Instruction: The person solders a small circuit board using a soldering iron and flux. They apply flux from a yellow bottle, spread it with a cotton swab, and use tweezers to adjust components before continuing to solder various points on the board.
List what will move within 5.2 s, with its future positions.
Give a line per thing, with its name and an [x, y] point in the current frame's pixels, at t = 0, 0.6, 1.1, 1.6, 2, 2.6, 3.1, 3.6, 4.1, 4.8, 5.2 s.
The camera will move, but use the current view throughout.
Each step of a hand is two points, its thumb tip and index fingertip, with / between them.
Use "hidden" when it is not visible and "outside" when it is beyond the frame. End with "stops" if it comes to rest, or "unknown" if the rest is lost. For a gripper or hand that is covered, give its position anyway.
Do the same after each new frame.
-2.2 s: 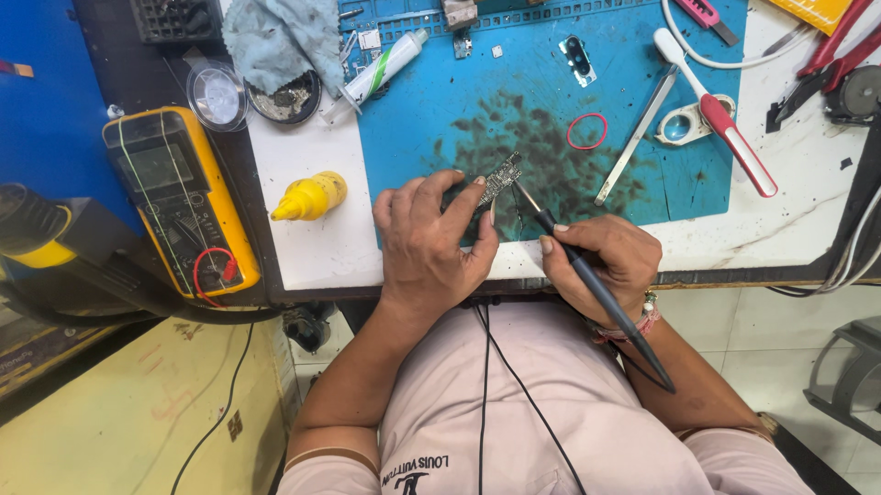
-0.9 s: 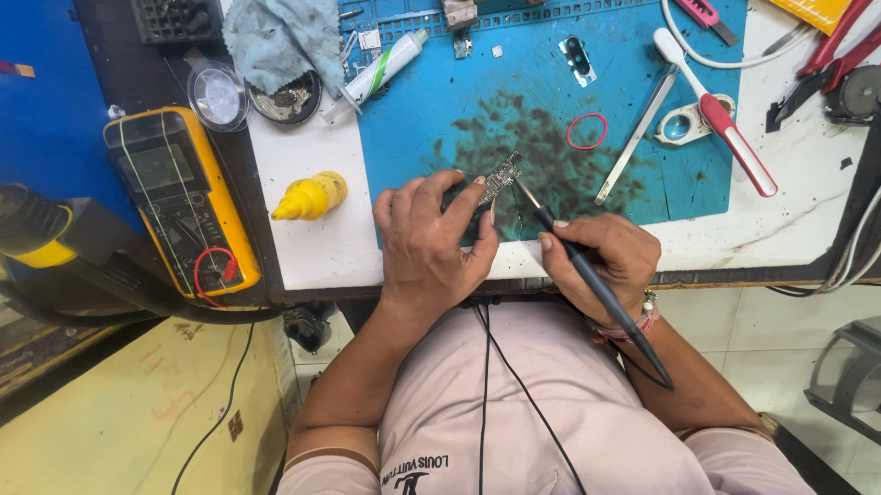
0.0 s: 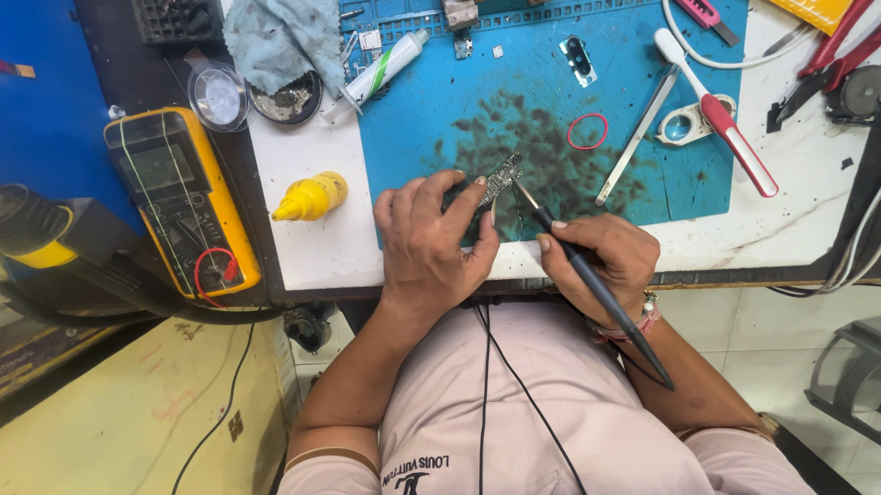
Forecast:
left hand: [487, 218]/[480, 182] [487, 217]/[480, 183] [488, 218]/[481, 182] [488, 217]/[481, 183] [486, 217]/[480, 183] [487, 216]/[481, 183] [488, 220]/[474, 174] [473, 236]/[458, 191] [365, 352]/[339, 317] [290, 331]/[280, 314] [311, 311]/[303, 300]

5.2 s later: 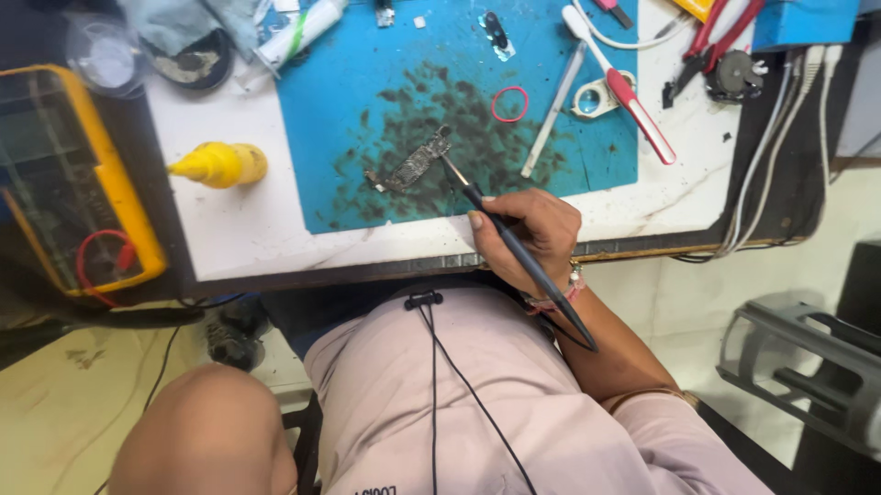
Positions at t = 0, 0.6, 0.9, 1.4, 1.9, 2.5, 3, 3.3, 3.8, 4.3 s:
left hand: [220, 293]/[211, 283] [409, 206]/[388, 181] [415, 209]/[390, 194] [419, 207]/[412, 126] [417, 192]/[393, 151] stops

